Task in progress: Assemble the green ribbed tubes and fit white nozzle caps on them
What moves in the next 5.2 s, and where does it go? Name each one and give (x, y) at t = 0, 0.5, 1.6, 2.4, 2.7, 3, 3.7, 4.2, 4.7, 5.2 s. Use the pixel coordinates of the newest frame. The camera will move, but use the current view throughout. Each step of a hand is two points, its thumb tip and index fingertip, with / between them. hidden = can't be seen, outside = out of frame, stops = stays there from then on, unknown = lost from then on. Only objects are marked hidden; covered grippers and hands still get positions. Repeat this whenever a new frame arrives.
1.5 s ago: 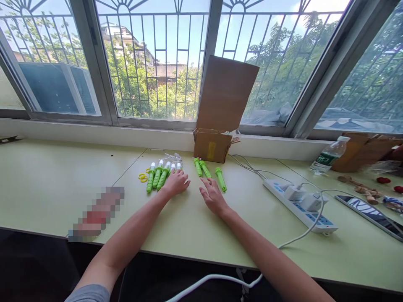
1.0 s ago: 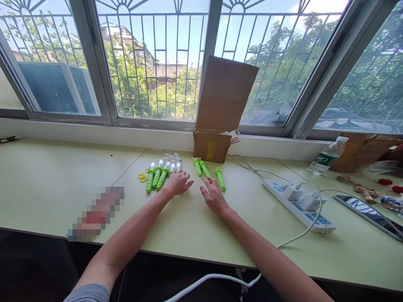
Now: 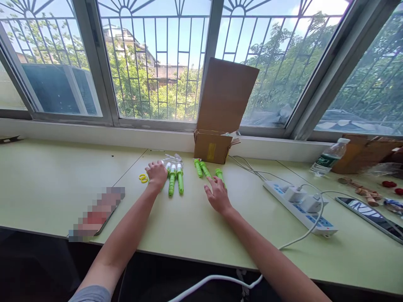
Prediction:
green ribbed tube: (220, 177) (220, 177) (222, 177) (226, 177) (223, 179) (220, 177) (208, 176) (201, 183) stops
yellow plastic ring: (142, 177) (141, 179) (149, 171) (177, 165) (181, 168) (184, 171) (186, 172) (187, 168) (184, 169) (183, 171)
left hand: (161, 167)/(160, 166) (156, 170)/(152, 170) (163, 164)/(169, 160) (175, 164)/(176, 162) (179, 168)/(182, 165) (182, 170)/(185, 169) (184, 172)/(187, 168) (185, 172)/(185, 170) (187, 173)/(183, 175) (188, 173)/(184, 174)
right hand: (207, 187)/(208, 178) (207, 186)/(208, 178) (212, 188)/(214, 182) (220, 187)/(223, 180) (222, 188)/(222, 184) (224, 185)/(225, 179) (213, 187)/(211, 174) (210, 191)/(205, 183) stops

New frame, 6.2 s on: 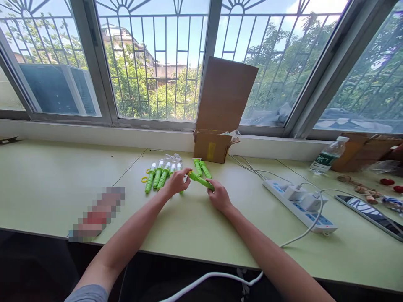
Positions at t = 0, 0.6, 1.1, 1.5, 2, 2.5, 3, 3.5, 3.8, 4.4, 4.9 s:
yellow plastic ring: (188, 174) (191, 174) (193, 175) (193, 177) (193, 175) (195, 173) stops
left hand: (188, 178)/(193, 172) (194, 178)/(194, 172) stops

